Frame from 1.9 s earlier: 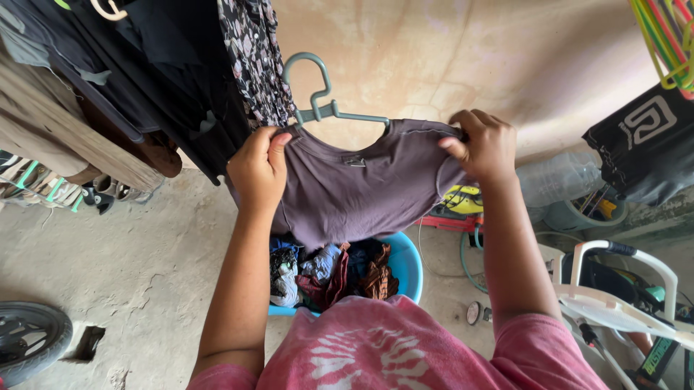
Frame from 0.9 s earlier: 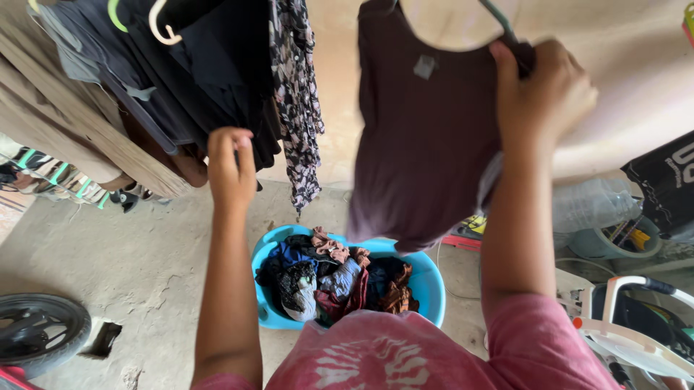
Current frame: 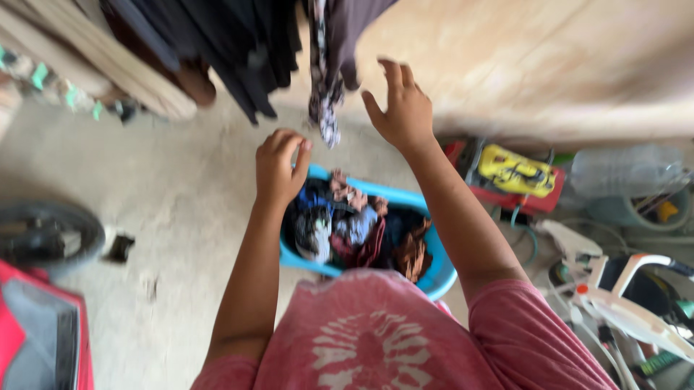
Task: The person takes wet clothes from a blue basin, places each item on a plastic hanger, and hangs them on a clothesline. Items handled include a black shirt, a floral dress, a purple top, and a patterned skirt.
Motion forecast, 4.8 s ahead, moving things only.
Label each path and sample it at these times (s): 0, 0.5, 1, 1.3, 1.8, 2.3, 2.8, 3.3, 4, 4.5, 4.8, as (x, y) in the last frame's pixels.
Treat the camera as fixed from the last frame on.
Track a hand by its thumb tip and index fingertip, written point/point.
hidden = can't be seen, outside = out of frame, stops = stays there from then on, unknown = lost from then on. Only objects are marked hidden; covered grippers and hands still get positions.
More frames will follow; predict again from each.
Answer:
black patterned shorts: (307, 227) (307, 227) (309, 220) (318, 208) (345, 206) (377, 243) (407, 265) (457, 302) (426, 265) (479, 299) (410, 242)
left hand: (309, 142)/(304, 144) (319, 206)/(314, 208) (298, 229)/(295, 232) (306, 237)/(292, 225) (324, 217)/(327, 215) (340, 217)/(337, 207) (329, 207)/(330, 202) (317, 195)/(321, 186) (259, 130)/(249, 120) (314, 130)/(340, 138) (322, 97)/(333, 97)
right hand: (366, 96)/(383, 65) (355, 221)/(358, 210) (318, 238)/(322, 222) (330, 233)/(327, 225) (374, 230)/(368, 218) (380, 226)/(390, 217) (412, 213)/(409, 208) (441, 200)/(448, 204) (490, 185)/(496, 175) (505, 202)/(522, 193) (469, 232)/(492, 206)

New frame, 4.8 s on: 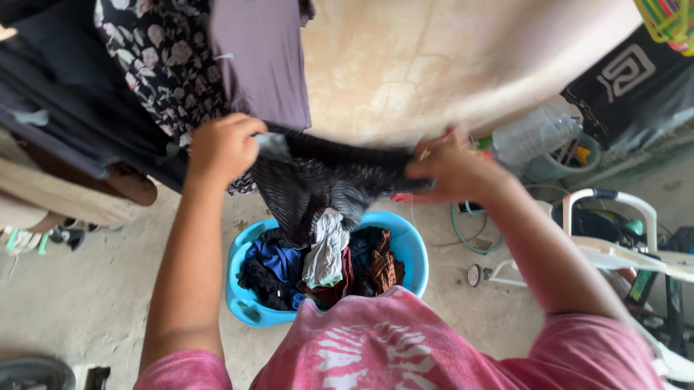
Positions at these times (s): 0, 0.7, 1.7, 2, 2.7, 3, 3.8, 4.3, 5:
black patterned shorts: (325, 179) (372, 196) (421, 166) (456, 152) (465, 144) (419, 133) (349, 182) (351, 176) (307, 174)
pink plastic hanger: hidden hidden hidden hidden outside outside (463, 114) (436, 71) (352, 27)
left hand: (253, 138)/(262, 135) (335, 162)/(333, 145) (445, 119)/(448, 109) (466, 100)/(466, 90) (480, 87)/(479, 78) (415, 71)/(416, 65) (337, 110)/(339, 102) (332, 96)/(336, 86) (227, 94)/(233, 72)
right hand: (413, 195)/(421, 167) (457, 183)/(473, 182) (665, 58)/(672, 47) (687, 26)/outside outside outside (525, 147)/(527, 159) (413, 149)/(401, 141) (371, 214)/(368, 187)

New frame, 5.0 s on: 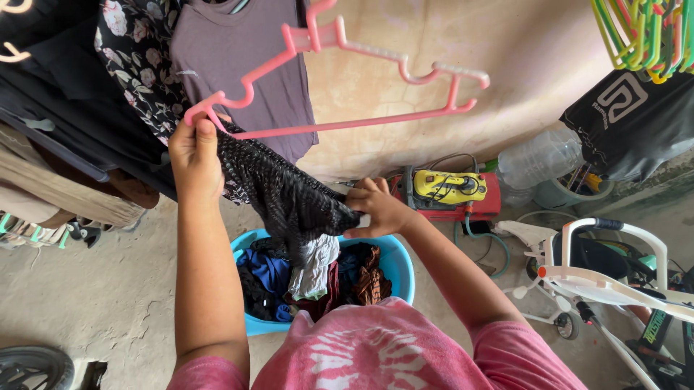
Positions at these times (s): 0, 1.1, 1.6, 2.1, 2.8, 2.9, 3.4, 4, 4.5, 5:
black patterned shorts: (287, 195) (322, 212) (326, 215) (352, 205) (361, 109) (355, 94) (296, 70) stops
pink plastic hanger: (331, 65) (309, 120) (334, 129) (372, 143) (417, 15) (402, 3) outside stops
black floral dress on hanger: (141, 70) (141, 70) (141, 70) (141, 70) (141, 70) (141, 70) (141, 70) (145, 54) (101, 128) (187, 115)
left hand: (205, 120)/(217, 99) (207, 159)/(217, 148) (228, 144)/(244, 143) (266, 162)/(254, 138) (255, 141)/(235, 123) (249, 136)/(228, 119) (206, 102)/(184, 87) outside (81, 134)/(97, 133) (174, 122)/(145, 104)
right hand: (348, 239)/(348, 212) (432, 186)/(439, 143) (418, 196)/(412, 170) (442, 178)/(454, 182) (440, 57)/(449, 77) (417, 28)/(426, 38) (318, 32)/(346, 7) (189, 72)/(196, 46) (231, 88)/(241, 51) (299, 18)/(318, 37)

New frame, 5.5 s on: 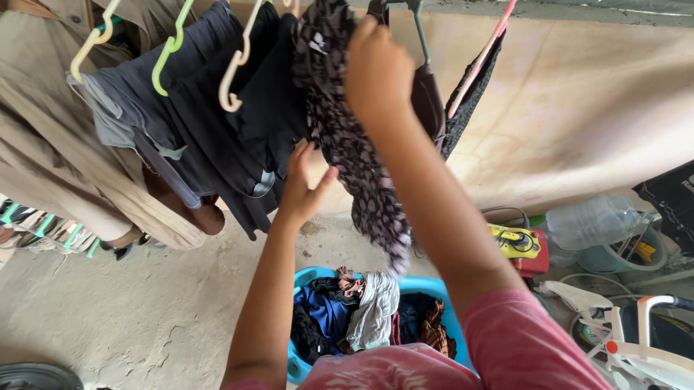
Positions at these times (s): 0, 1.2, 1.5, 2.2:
purple top: (429, 108) (342, 160) (279, 157) (259, 166)
gray-green plastic hanger: (419, 27) (340, 23) (266, 22) hidden
black patterned shorts: (468, 97) (374, 149) (305, 146) (298, 130)
pink plastic hanger: (485, 54) (368, 19) (296, 19) (252, 106)
black floral dress on hanger: (352, 141) (308, 100) (240, 63) (242, 177)
left hand: (336, 172)/(311, 140) (299, 83)/(286, 78) (241, 78)/(234, 73) (260, 187)/(239, 172)
right hand: (365, 58)/(375, 35) (333, 82)/(343, 72) (260, 72)/(275, 57) (278, 175)/(289, 124)

